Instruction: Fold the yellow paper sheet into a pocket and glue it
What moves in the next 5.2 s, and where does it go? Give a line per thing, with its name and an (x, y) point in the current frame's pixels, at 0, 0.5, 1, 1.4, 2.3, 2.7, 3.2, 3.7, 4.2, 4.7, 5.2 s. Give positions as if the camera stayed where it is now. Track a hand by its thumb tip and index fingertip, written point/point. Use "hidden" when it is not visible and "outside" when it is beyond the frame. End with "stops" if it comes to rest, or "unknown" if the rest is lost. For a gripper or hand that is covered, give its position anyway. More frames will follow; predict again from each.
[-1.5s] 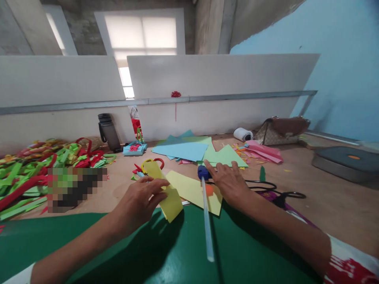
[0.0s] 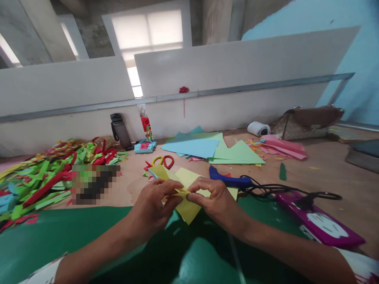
folded yellow paper pocket: (182, 199) (184, 202) (184, 202) (185, 204) (186, 206) (185, 208) (186, 210) (188, 210) (188, 209) (182, 200) (182, 196)
left hand: (179, 195)/(184, 189) (182, 195)/(186, 197) (180, 193)/(184, 196) (182, 194)/(183, 202) (181, 197)/(183, 202) (179, 194)/(185, 199) (178, 195)/(183, 201) (180, 196)/(186, 201) (177, 192)/(184, 199) (159, 166)/(159, 158) (167, 174)/(169, 173)
right hand: (188, 194)/(187, 199) (187, 195)/(186, 199) (186, 194)/(186, 198) (186, 196)/(187, 199) (189, 197)/(190, 202) (190, 199)/(188, 191) (191, 197)/(187, 172) (191, 197)/(187, 171) (192, 196)/(186, 169) (194, 188)/(192, 166) (197, 182)/(198, 165)

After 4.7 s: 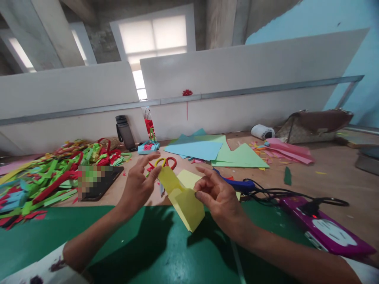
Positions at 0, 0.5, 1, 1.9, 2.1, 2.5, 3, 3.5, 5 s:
folded yellow paper pocket: (184, 201) (184, 198) (160, 223) (169, 235) (174, 229) (175, 218) (173, 216) (176, 216) (174, 218)
left hand: (162, 167)/(162, 159) (169, 175)/(171, 174) unknown
right hand: (196, 190)/(194, 169) (199, 184)/(201, 168) (190, 203)/(185, 197) (197, 232)/(196, 237) (198, 233)/(196, 236) (197, 251)/(193, 250) (194, 256)/(186, 251) (196, 248)/(187, 240) (194, 242)/(192, 245)

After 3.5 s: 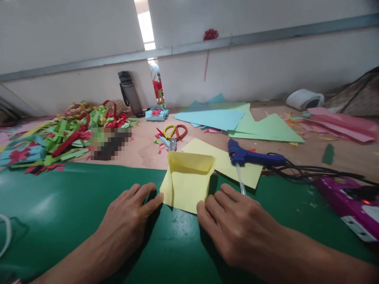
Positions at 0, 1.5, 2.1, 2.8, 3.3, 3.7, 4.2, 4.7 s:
left hand: (142, 204)/(163, 196) (162, 201)/(165, 211) (158, 201)/(164, 182) (157, 216)/(168, 195) (156, 208)/(163, 193) (163, 210)/(169, 200) (160, 213)/(160, 208) (155, 208)/(157, 192)
right hand: (209, 216)/(198, 207) (206, 210)/(203, 211) (206, 211)/(202, 210) (186, 233)/(170, 211) (168, 244)/(167, 214) (169, 245)/(168, 210) (168, 247)/(168, 212) (169, 248)/(170, 213)

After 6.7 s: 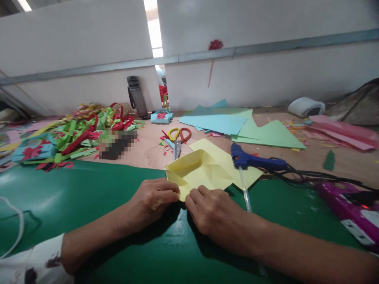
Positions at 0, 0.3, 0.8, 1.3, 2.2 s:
folded yellow paper pocket: (197, 174) (197, 173) (202, 164) (201, 166) (193, 180)
left hand: (176, 195)/(179, 205) (171, 191)/(173, 199) (167, 185)/(168, 162) (151, 153)/(155, 148) (165, 181)/(168, 189)
right hand: (200, 206)/(195, 209) (202, 205)/(196, 209) (211, 187)/(204, 197) (211, 190)/(203, 198) (228, 177)/(209, 175)

